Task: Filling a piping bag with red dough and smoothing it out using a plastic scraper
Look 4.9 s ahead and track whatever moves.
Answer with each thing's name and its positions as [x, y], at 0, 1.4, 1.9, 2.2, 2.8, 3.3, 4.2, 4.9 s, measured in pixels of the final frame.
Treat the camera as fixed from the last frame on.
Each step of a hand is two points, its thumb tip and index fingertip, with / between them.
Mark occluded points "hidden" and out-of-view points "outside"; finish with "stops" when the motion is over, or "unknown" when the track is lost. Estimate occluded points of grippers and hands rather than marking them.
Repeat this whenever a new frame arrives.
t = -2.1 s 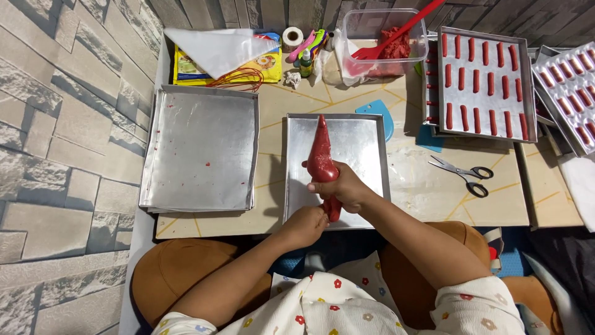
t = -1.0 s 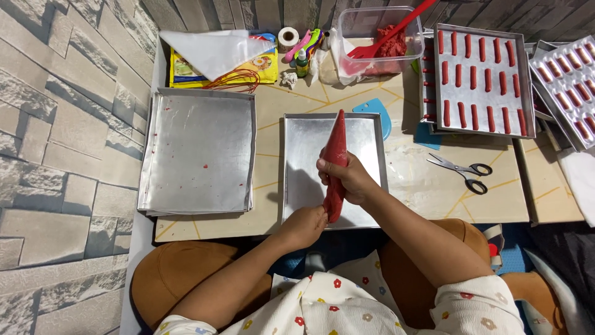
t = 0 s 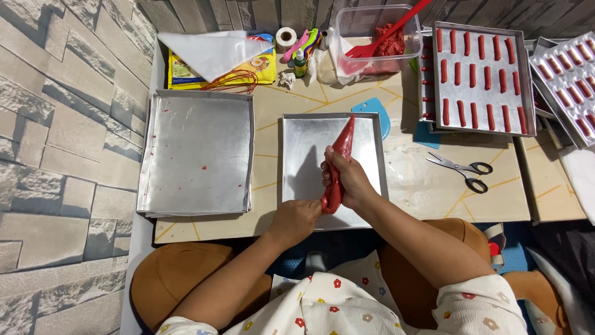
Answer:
piping bag with red dough: [338, 163] [315, 169] [334, 157] [341, 156] [334, 163] [331, 165] [290, 197] [219, 207]
left hand: [320, 211]/[318, 212] [303, 184]/[303, 179] [307, 185]/[310, 181] [308, 190]/[315, 191] [325, 204]/[312, 169] [308, 185]/[307, 181] [267, 194]/[270, 202] [191, 184]/[191, 193]
right hand: [326, 149]/[326, 157] [303, 185]/[300, 158] [322, 155]/[323, 142] [328, 155]/[334, 139] [312, 175]/[316, 155] [312, 167]/[321, 151] [303, 172]/[297, 181] [378, 141]/[382, 126]

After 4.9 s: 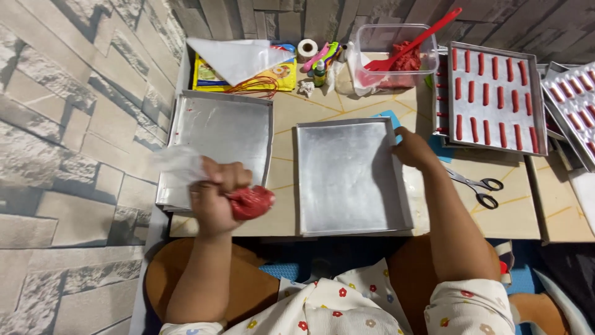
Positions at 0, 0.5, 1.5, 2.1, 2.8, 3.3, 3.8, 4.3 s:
piping bag with red dough: [242, 199] [196, 205] [352, 157] [365, 162] [356, 158] [350, 155] [348, 160] [333, 152]
empty square metal baking tray: [351, 176] [283, 136] [225, 154] stops
left hand: [218, 175]/[217, 184] [143, 184]/[152, 197] [354, 141]/[358, 152] [348, 166]/[346, 136] [355, 208]/[343, 144] [358, 178]/[346, 163] [343, 174]/[335, 174] [312, 156]/[311, 157]
right hand: [391, 150]/[395, 136] [339, 128]/[344, 116] [349, 178]/[350, 159] [382, 156]/[377, 155] [371, 160]/[367, 160] [378, 150]/[375, 150] [369, 151]/[366, 157] [394, 134]/[384, 134]

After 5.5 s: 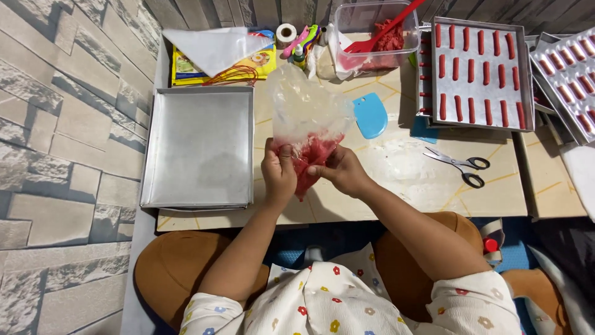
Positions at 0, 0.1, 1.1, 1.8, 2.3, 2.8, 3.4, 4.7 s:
piping bag with red dough: [310, 140] [310, 140] [314, 141] [320, 108] [316, 155] [316, 152] [315, 144] [316, 154]
left hand: [286, 146]/[289, 150] [286, 146]/[286, 147] [278, 145]/[283, 150] [283, 96]/[289, 92] [281, 194]/[298, 183] [284, 174]/[288, 157] [300, 175]/[303, 162] [299, 205]/[300, 190]
right hand: [307, 173]/[308, 157] [309, 169]/[309, 156] [345, 130]/[334, 150] [362, 108]/[349, 110] [342, 182]/[336, 179] [359, 177]/[343, 161] [311, 163]/[308, 161] [360, 131]/[374, 100]

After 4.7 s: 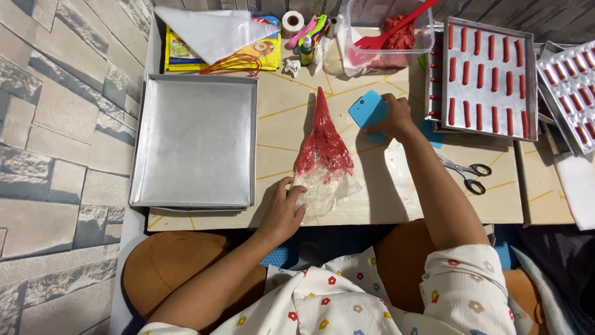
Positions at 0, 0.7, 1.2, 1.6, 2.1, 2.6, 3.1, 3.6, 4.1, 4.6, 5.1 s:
piping bag with red dough: [323, 154] [323, 145] [323, 147] [323, 153] [324, 150] [322, 145] [323, 147] [324, 138] stops
light blue rounded plastic scraper: [369, 112] [314, 155] [303, 168] [298, 183] [298, 172] [298, 167] [292, 171] [293, 159] [299, 144] [291, 154] [287, 153]
left hand: [303, 207]/[304, 191] [308, 213]/[307, 192] [309, 231]/[306, 196] [305, 237]/[294, 215] [305, 239]/[304, 200] [322, 224]/[310, 188] [319, 233]/[307, 199] [319, 234]/[308, 197] [319, 234]/[312, 191] stops
right hand: [366, 131]/[383, 100] [329, 164]/[320, 149] [320, 174]/[308, 165] [310, 190]/[300, 183] [308, 179]/[301, 170] [314, 168]/[308, 165] [308, 174]/[297, 165] [309, 160]/[300, 150] [314, 148]/[308, 141] [311, 157]/[300, 149] [303, 157]/[293, 148]

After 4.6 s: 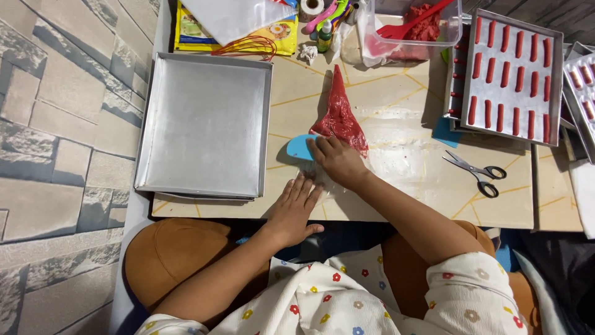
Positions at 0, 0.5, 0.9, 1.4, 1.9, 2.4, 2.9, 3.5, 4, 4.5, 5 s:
piping bag with red dough: [338, 128] [338, 128] [338, 133] [338, 133] [338, 133] [337, 133] [338, 119] [338, 112] [338, 122] [336, 123] [339, 117]
light blue rounded plastic scraper: [303, 147] [298, 146] [298, 161] [303, 165] [300, 166] [296, 162] [318, 140] [321, 127] [302, 149] [306, 145] [306, 136]
left hand: [327, 229]/[320, 186] [327, 231]/[320, 188] [326, 232]/[319, 190] [322, 228]/[314, 196] [324, 229]/[312, 200] [325, 230]/[316, 197] [311, 183]/[299, 178] [307, 179]/[301, 179] [312, 174]/[308, 176] [312, 185]/[312, 194] [317, 190]/[311, 198]
right hand: [322, 151]/[311, 142] [313, 150]/[303, 141] [313, 164]/[304, 156] [318, 168]/[309, 160] [315, 170]/[307, 162] [311, 164]/[302, 157] [331, 141]/[321, 137] [335, 136]/[332, 130] [318, 149]/[312, 148] [321, 145]/[316, 139] [321, 136]/[317, 131]

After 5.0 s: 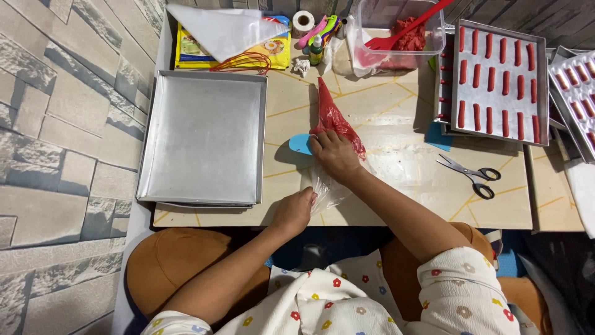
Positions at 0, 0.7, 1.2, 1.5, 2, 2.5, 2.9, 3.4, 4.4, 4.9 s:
piping bag with red dough: [334, 126] [333, 129] [327, 119] [333, 127] [320, 144] [319, 143] [320, 144] [319, 145] [314, 134] [317, 143]
light blue rounded plastic scraper: [303, 144] [298, 150] [313, 126] [295, 142] [350, 134] [329, 160] [312, 177] [303, 173] [314, 146] [294, 169]
left hand: [315, 196]/[309, 205] [307, 197]/[305, 207] [301, 194]/[300, 205] [301, 194]/[301, 204] [284, 177]/[287, 178] [318, 179]/[318, 189] [310, 188]/[316, 197] [311, 191]/[318, 204] [309, 189]/[321, 208] [309, 194]/[321, 209]
right hand: [317, 144]/[313, 139] [314, 149]/[309, 145] [316, 135]/[318, 129] [310, 143]/[305, 139] [355, 144]/[355, 139] [335, 169]/[333, 162] [322, 181]/[320, 177] [318, 175]/[318, 176] [322, 160]/[326, 159] [310, 170]/[309, 171]

